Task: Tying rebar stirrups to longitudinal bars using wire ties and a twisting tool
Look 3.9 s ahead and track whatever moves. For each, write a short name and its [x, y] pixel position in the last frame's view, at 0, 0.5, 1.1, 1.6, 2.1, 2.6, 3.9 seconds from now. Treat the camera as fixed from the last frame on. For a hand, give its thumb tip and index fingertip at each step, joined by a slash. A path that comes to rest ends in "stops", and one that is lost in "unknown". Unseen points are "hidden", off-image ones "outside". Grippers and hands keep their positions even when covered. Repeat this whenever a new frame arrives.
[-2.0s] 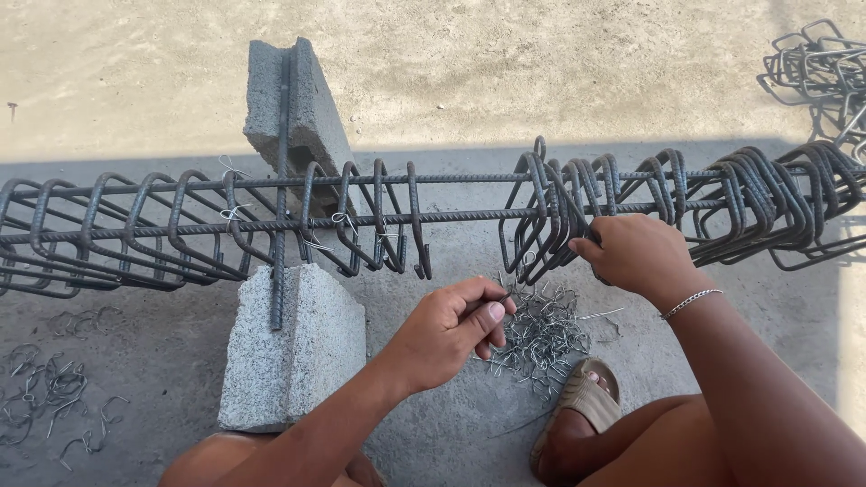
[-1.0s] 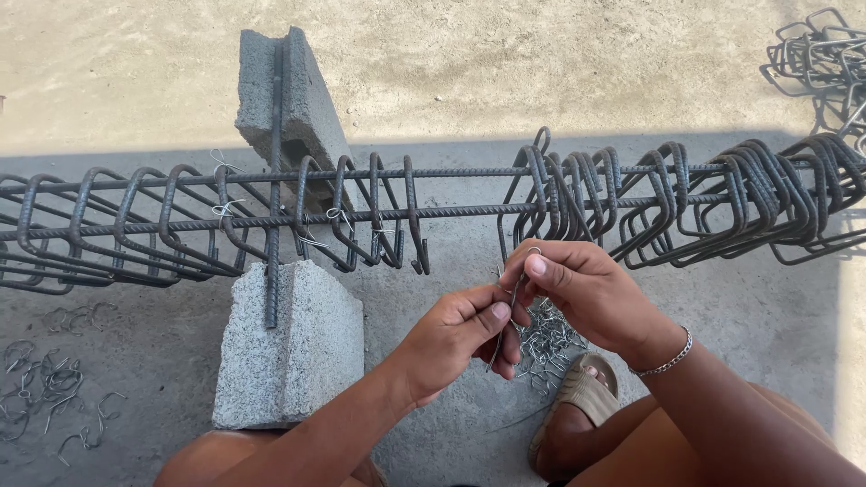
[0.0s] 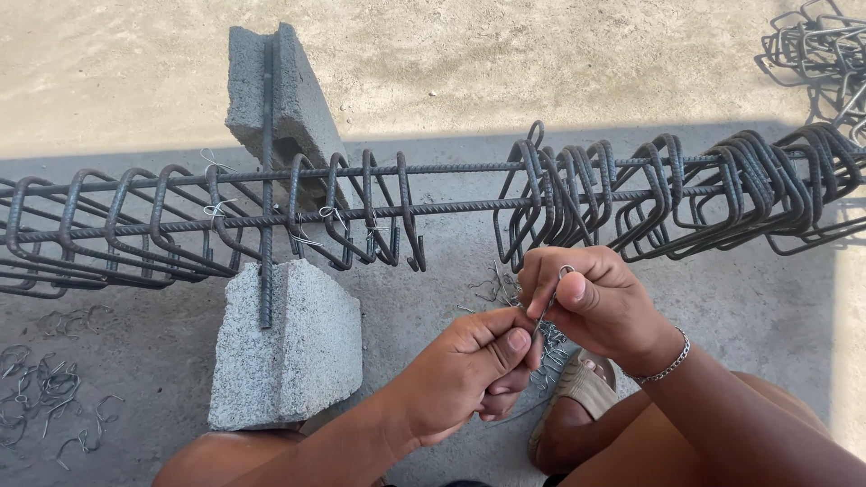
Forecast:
looped wire tie: [541, 315] [558, 332] [544, 317] [547, 293] [563, 302] [560, 299] [552, 305]
left hand: [526, 332]/[528, 361] [542, 352]/[542, 383] [516, 332]/[537, 361] [501, 327]/[511, 337] [518, 337]/[518, 338] [522, 337]/[532, 356] [528, 349]/[542, 368]
right hand: [566, 282]/[541, 317] [579, 294]/[561, 337] [543, 331]/[534, 332] [573, 293]/[557, 266] [580, 304]/[581, 287] [586, 294]/[579, 264] [573, 290]/[573, 272]

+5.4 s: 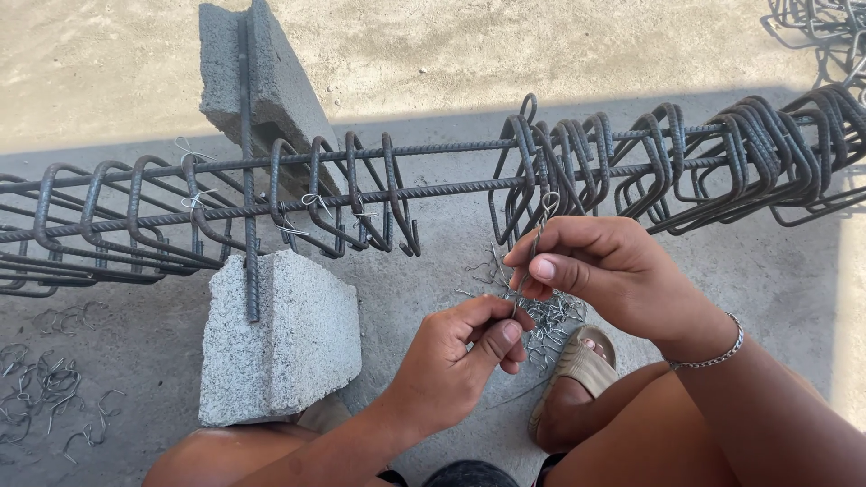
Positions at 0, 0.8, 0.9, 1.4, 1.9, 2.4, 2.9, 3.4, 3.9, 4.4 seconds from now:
looped wire tie: [529, 265] [512, 269] [512, 271] [506, 268] [518, 274] [515, 271] [515, 274] [512, 289] [519, 294] [518, 293]
left hand: [513, 327]/[529, 330] [504, 325]/[523, 336] [503, 322]/[521, 339] [496, 321]/[512, 334] [509, 327]/[521, 339] [502, 323]/[518, 337] [510, 321]/[524, 344] [513, 328]/[531, 347] [522, 341]/[536, 358] [522, 334]/[536, 351]
right hand: [538, 269]/[523, 269] [505, 271]/[499, 273] [503, 269]/[504, 275] [498, 268]/[500, 275] [517, 265]/[511, 279] [512, 268]/[508, 274] [511, 264]/[509, 261] [506, 273]/[491, 253] [509, 284]/[499, 267] [502, 277]/[507, 266]

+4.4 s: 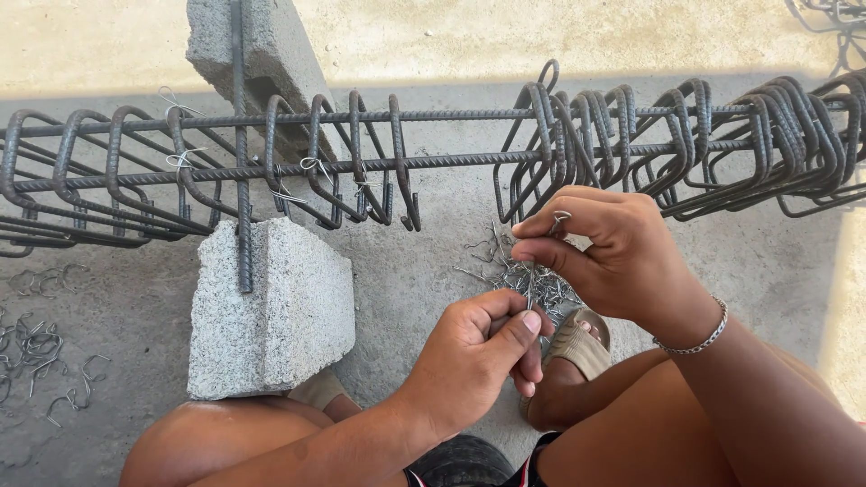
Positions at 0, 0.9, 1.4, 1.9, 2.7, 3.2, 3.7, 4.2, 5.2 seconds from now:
looped wire tie: [532, 275] [491, 259] [500, 249] [355, 183] [382, 159] [396, 146] [394, 140] [393, 141] [406, 152]
steel twisting hook with loop handle: [572, 141] [572, 141] [572, 141] [572, 141] [572, 141] [565, 135] [674, 39] [507, 173] [479, 233]
left hand: [533, 317]/[548, 336] [471, 280]/[470, 294] [486, 297]/[483, 281] [343, 213]/[353, 212] [363, 204]/[371, 211] [374, 178]/[379, 182] [371, 178]/[381, 180] [366, 181]/[375, 181] [375, 182]/[381, 188]
right hand: [516, 257]/[523, 245] [489, 262]/[500, 252] [486, 279]/[467, 238] [527, 263]/[516, 218] [581, 190]/[584, 162] [577, 182]/[576, 153] [645, 96]/[644, 70] [536, 207]/[536, 217] [497, 225]/[495, 224]

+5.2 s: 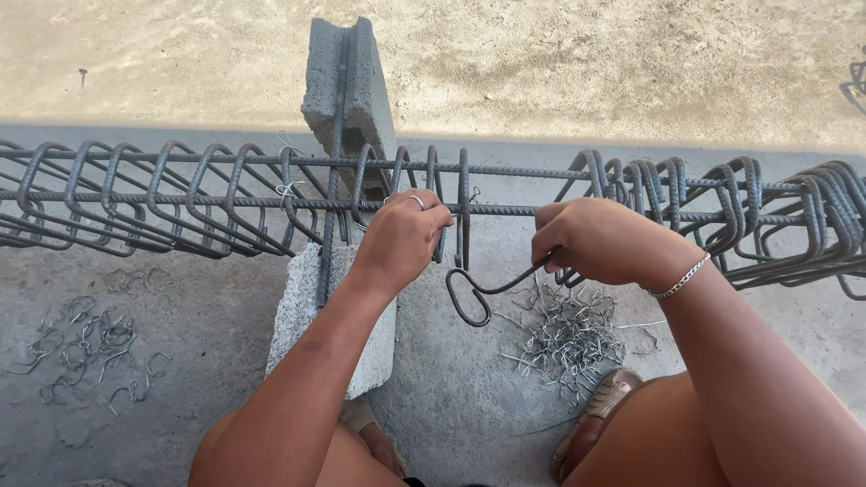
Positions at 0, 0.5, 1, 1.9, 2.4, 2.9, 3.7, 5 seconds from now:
steel twisting hook with loop handle: [530, 272] [530, 273] [543, 244] [615, 222] [543, 265] [475, 322] [422, 342] [465, 391]
rectangular rebar stirrup: [463, 208] [463, 208] [459, 203] [460, 204] [459, 204] [458, 206] [459, 190] [463, 209]
left hand: [442, 220]/[446, 225] [440, 215]/[446, 221] [441, 218]/[453, 226] [459, 225]/[462, 234] [464, 225]/[461, 233] [456, 228]/[453, 244] [451, 227]/[448, 242] [452, 233]/[459, 231]
right hand: [546, 267]/[544, 265] [552, 269]/[550, 268] [568, 254]/[558, 249] [654, 269]/[660, 267] [573, 252]/[595, 190] [506, 293]/[503, 277] [452, 352]/[440, 347] [482, 392]/[481, 385]

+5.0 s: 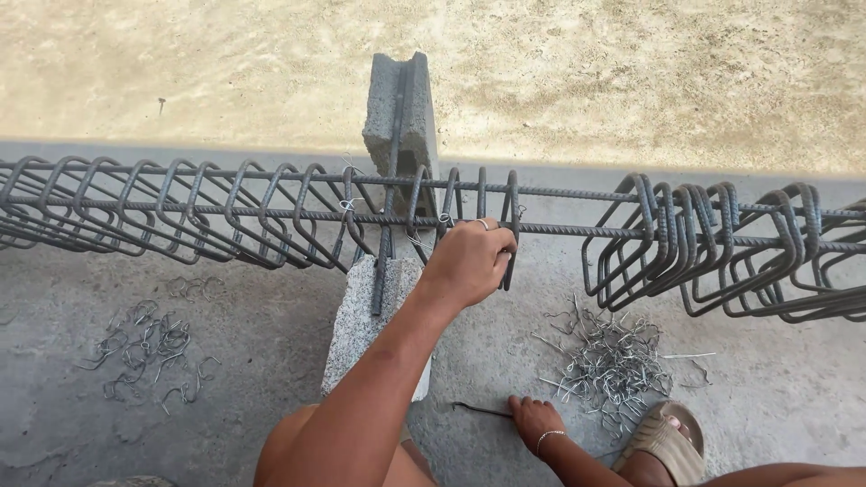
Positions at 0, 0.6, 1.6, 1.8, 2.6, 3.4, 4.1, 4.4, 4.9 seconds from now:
looped wire tie: [518, 214] [532, 214] [527, 212] [525, 213] [517, 217] [518, 235] hidden hidden hidden
steel twisting hook with loop handle: [503, 414] [532, 365] [616, 262] [606, 276] [558, 286] [583, 312] [511, 329] [509, 337] [500, 324]
rectangular rebar stirrup: [511, 229] [519, 225] [512, 220] [510, 219] [511, 218] [507, 225] [505, 225] [495, 221] [492, 230]
left hand: [501, 252]/[508, 250] [509, 255]/[515, 255] [505, 248]/[510, 260] [508, 248]/[510, 258] [503, 205]/[507, 208] [517, 220]/[508, 221] [513, 222]/[508, 226] [525, 229]/[526, 235] [526, 246]/[519, 248]
right hand: [521, 415]/[520, 408] [574, 372]/[571, 367] [633, 313]/[618, 260] [620, 331]/[600, 277] [605, 356]/[579, 289] [602, 388]/[568, 340] [516, 403]/[509, 372] [506, 397]/[499, 367] [500, 379]/[487, 353]

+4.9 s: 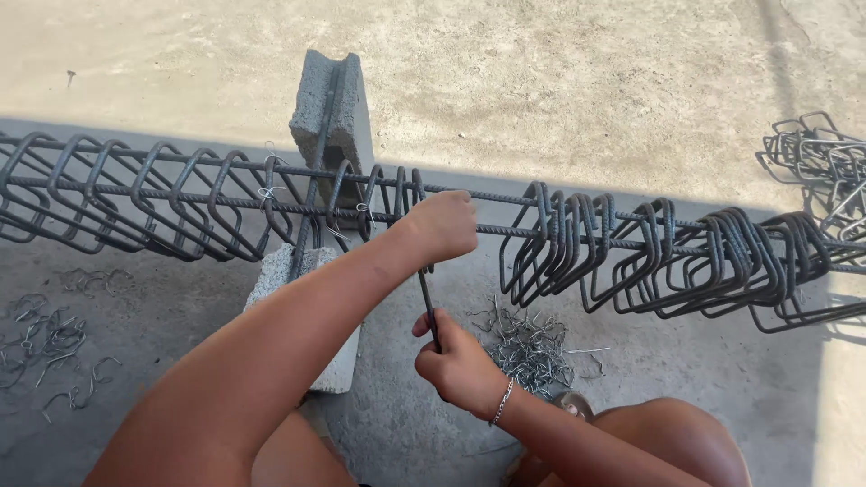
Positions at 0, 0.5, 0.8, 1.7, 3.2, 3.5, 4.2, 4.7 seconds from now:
steel twisting hook with loop handle: [429, 308] [515, 240] [650, 183] [598, 203] [495, 206] [484, 239] [480, 249] [510, 240]
rectangular rebar stirrup: [422, 221] [426, 239] [436, 218] [422, 213] [434, 222] [422, 216] [441, 211] [435, 207]
left hand: [455, 234]/[448, 237] [406, 270]/[405, 264] [476, 242]/[437, 237] [448, 225]/[443, 241] [435, 244]/[431, 229] [431, 242]/[418, 209] [440, 227]/[438, 194] [452, 271]/[451, 252]
right hand: [428, 359]/[417, 336] [484, 315]/[489, 300] [595, 226]/[610, 215] [560, 250]/[568, 236] [512, 229]/[503, 220] [492, 242]/[472, 240] [484, 255]/[462, 246] [513, 261]/[506, 258]

